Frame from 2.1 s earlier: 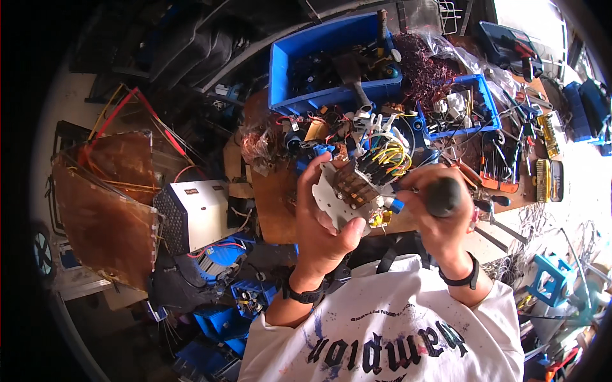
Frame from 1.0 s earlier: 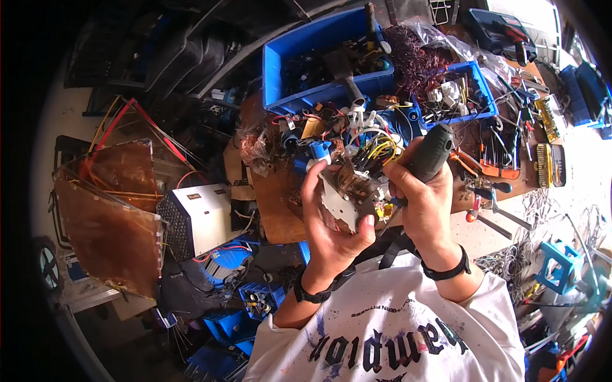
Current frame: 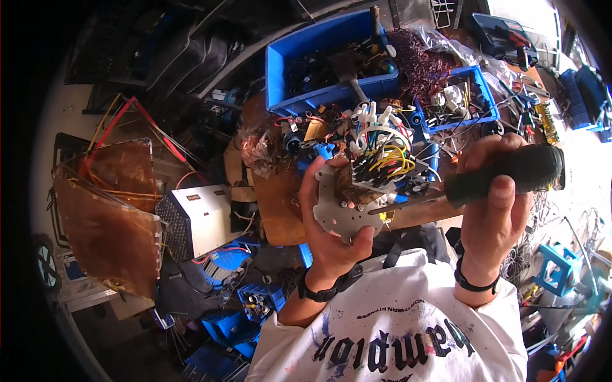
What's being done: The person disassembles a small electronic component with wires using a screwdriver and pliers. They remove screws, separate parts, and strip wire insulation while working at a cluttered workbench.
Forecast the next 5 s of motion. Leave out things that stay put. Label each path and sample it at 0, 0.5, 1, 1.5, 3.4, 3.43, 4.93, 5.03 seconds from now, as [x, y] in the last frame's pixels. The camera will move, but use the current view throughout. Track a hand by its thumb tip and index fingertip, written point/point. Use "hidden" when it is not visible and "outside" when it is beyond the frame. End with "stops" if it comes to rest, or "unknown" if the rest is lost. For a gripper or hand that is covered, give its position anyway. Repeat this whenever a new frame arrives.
green-handled screwdriver: [464, 188] [452, 178] [451, 173] [453, 174] [437, 191] [437, 194] [413, 188] [420, 176]
left hand: [377, 230]/[313, 158] [380, 231]/[319, 154] [379, 229]/[317, 151] [381, 227]/[322, 152] [376, 231]/[316, 160] [376, 230]/[315, 160] [354, 224]/[324, 166] [349, 219]/[323, 168]
right hand: [507, 185]/[497, 134] [490, 167]/[478, 129] [493, 163]/[481, 126] [494, 161]/[483, 126] [461, 191]/[485, 126] [463, 193]/[487, 129] [439, 175]/[460, 117] [424, 175]/[448, 116]

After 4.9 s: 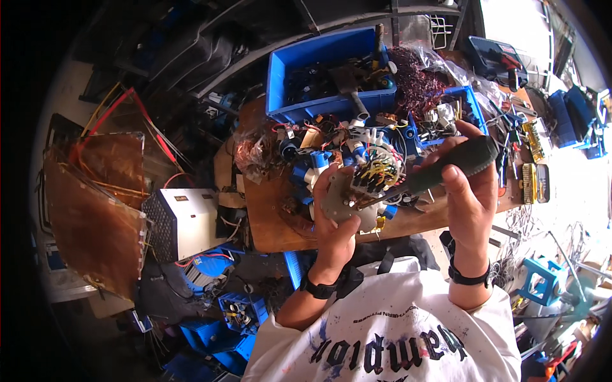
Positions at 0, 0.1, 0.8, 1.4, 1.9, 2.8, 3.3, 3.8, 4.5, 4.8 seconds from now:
wired transformer on a metal plate: [359, 187] [358, 178] [308, 191] [307, 196] [322, 183] [300, 195] [301, 195] [302, 196] [308, 186] [315, 177]
green-handled screwdriver: [421, 180] [432, 167] [380, 156] [367, 141] [400, 132] [444, 187] [442, 184] stops
orange-handled pliers: hidden hidden [449, 173] [449, 173] [449, 173] [449, 173] [449, 173] [448, 170] [471, 175] [466, 190]
left hand: [359, 219]/[331, 165] [354, 215]/[330, 168] [305, 205]/[303, 180] [299, 199]/[302, 184] [316, 182]/[317, 166] [286, 199]/[295, 193] [288, 199]/[294, 191] [289, 200]/[292, 191] [295, 191]/[301, 184] [303, 184]/[307, 175]
right hand: [443, 169]/[459, 123] [428, 170]/[448, 123] [359, 172]/[376, 136] [357, 158]/[374, 121] [390, 143]/[410, 116] [434, 179]/[436, 189] [446, 179]/[458, 172] [447, 172]/[453, 170] [472, 191]/[473, 195] [461, 193]/[463, 201]

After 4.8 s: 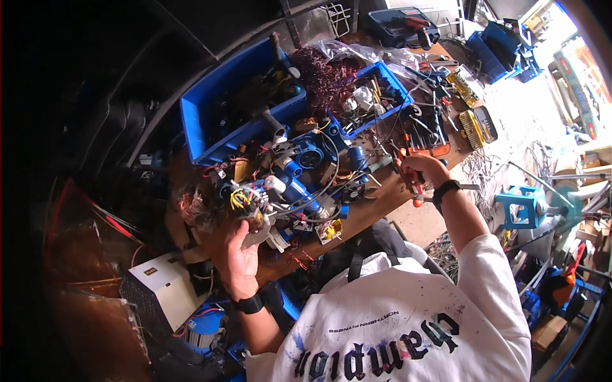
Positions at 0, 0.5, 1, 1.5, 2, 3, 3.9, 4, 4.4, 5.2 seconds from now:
wired transformer on a metal plate: [251, 213] [265, 212] [256, 196] [271, 175] [272, 171] [210, 205] [266, 223] [267, 221] [278, 238] [276, 241]
orange-handled pliers: [406, 164] [365, 172] [331, 177] [338, 187] [336, 186] [308, 224] [309, 192] [308, 191] [301, 195] [306, 175]
left hand: [242, 225]/[243, 214] [255, 217]/[254, 204] [244, 198]/[245, 189] [262, 173]/[264, 165] [260, 170]/[265, 162] [189, 216]/[204, 195] [252, 239]/[254, 214] [261, 239]/[262, 216] [287, 243]/[277, 227] [288, 245]/[273, 229]
right hand: [404, 168]/[408, 174] [368, 184]/[361, 181] [328, 194]/[323, 190] [336, 204]/[327, 194] [340, 213]/[325, 197] [328, 249]/[322, 243] [314, 208]/[315, 200] [316, 207]/[317, 198] [303, 205]/[304, 197] [308, 197]/[311, 190]

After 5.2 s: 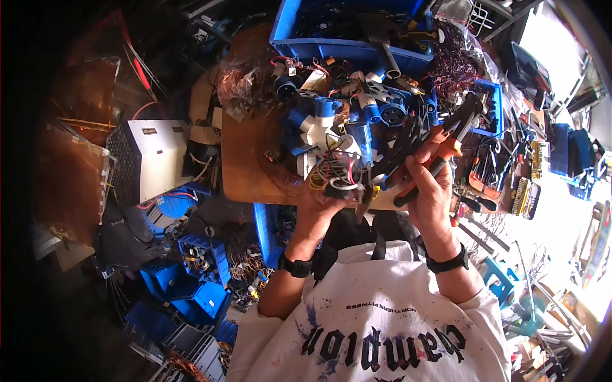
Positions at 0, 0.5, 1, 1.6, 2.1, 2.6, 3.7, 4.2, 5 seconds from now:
wired transformer on a metal plate: [342, 180] [356, 180] [354, 173] [387, 178] [398, 176] [403, 171] [401, 158] [412, 166] [364, 158]
orange-handled pliers: [442, 143] [442, 150] [440, 147] [456, 145] [474, 143] [472, 143] [459, 155] [493, 163] [433, 167]
left hand: [352, 192]/[342, 164] [360, 184]/[357, 167] [370, 172]/[355, 151] [396, 194]/[387, 161] [402, 202]/[400, 158] [410, 196]/[402, 154] [402, 183]/[388, 138] [404, 188]/[390, 145] [345, 152]/[362, 135]
right hand: [410, 159]/[420, 156] [410, 161]/[418, 157] [409, 172]/[411, 159] [420, 161]/[424, 152] [445, 154]/[449, 159] [446, 156]/[449, 160] [438, 161]/[438, 165] [452, 175]/[460, 159] [408, 192]/[413, 165]

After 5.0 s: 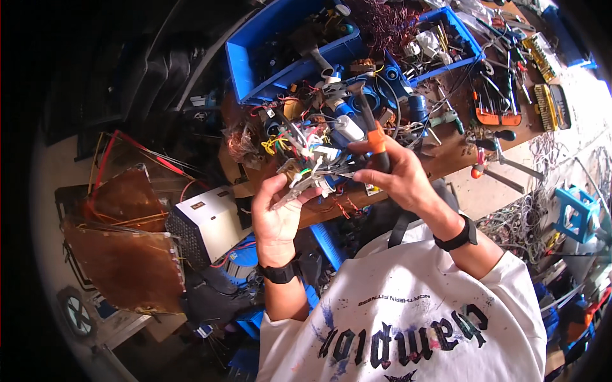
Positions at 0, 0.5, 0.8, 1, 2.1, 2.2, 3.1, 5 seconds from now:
wired transformer on a metal plate: [298, 170] [295, 171] [286, 189] [288, 193] [258, 151] [266, 123] [311, 82] [301, 116]
orange-handled pliers: [376, 139] [363, 146] [355, 140] [358, 133] [332, 103] [336, 95] [364, 67] [407, 128]
left hand: [275, 175]/[292, 153] [256, 182]/[286, 158] [254, 195]/[274, 181] [257, 198]/[274, 191] [224, 155]/[237, 136] [232, 127]/[250, 111] [289, 89]/[279, 65] [312, 141]/[272, 111]
right hand: [358, 176]/[357, 149] [352, 176]/[357, 150] [357, 163]/[358, 145] [363, 152]/[362, 135] [334, 140]/[337, 112] [332, 143]/[338, 109] [358, 112]/[367, 69] [415, 167]/[403, 154]

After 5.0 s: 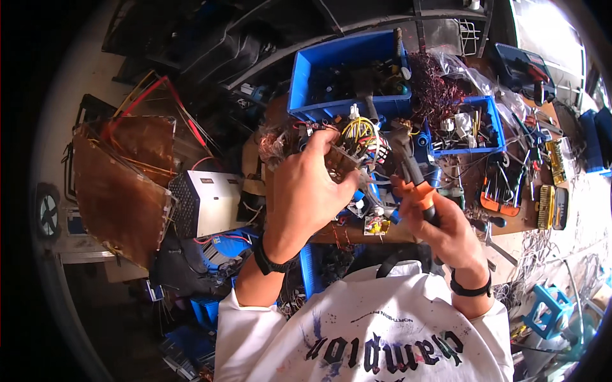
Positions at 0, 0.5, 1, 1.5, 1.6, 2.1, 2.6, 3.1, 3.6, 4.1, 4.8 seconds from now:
wired transformer on a metal plate: [350, 153] [366, 154] [377, 158] [384, 164] [384, 165] [387, 175] [391, 184] [390, 185] [386, 191] [385, 191] [358, 183]
orange-handled pliers: [417, 189] [425, 165] [412, 156] [427, 167] [428, 170] [429, 192] [443, 197] [444, 196] [443, 178] [435, 168] [428, 176]
left hand: [350, 173]/[332, 140] [365, 176]/[350, 146] [370, 179]/[361, 151] [373, 187]/[367, 161] [375, 189]/[368, 162] [374, 198]/[371, 168] [374, 209]/[375, 176] [379, 212]/[371, 174] [376, 203]/[368, 169] [375, 196]/[374, 176] [369, 214]/[339, 163]
right hand: [412, 217]/[408, 206] [391, 168]/[398, 158] [382, 167]/[391, 160] [393, 170]/[399, 172] [393, 173]/[400, 173] [392, 194]/[401, 190] [398, 196]/[406, 195] [401, 195]/[407, 197] [403, 187]/[409, 186] [401, 183]/[406, 183] [412, 178]/[410, 174]

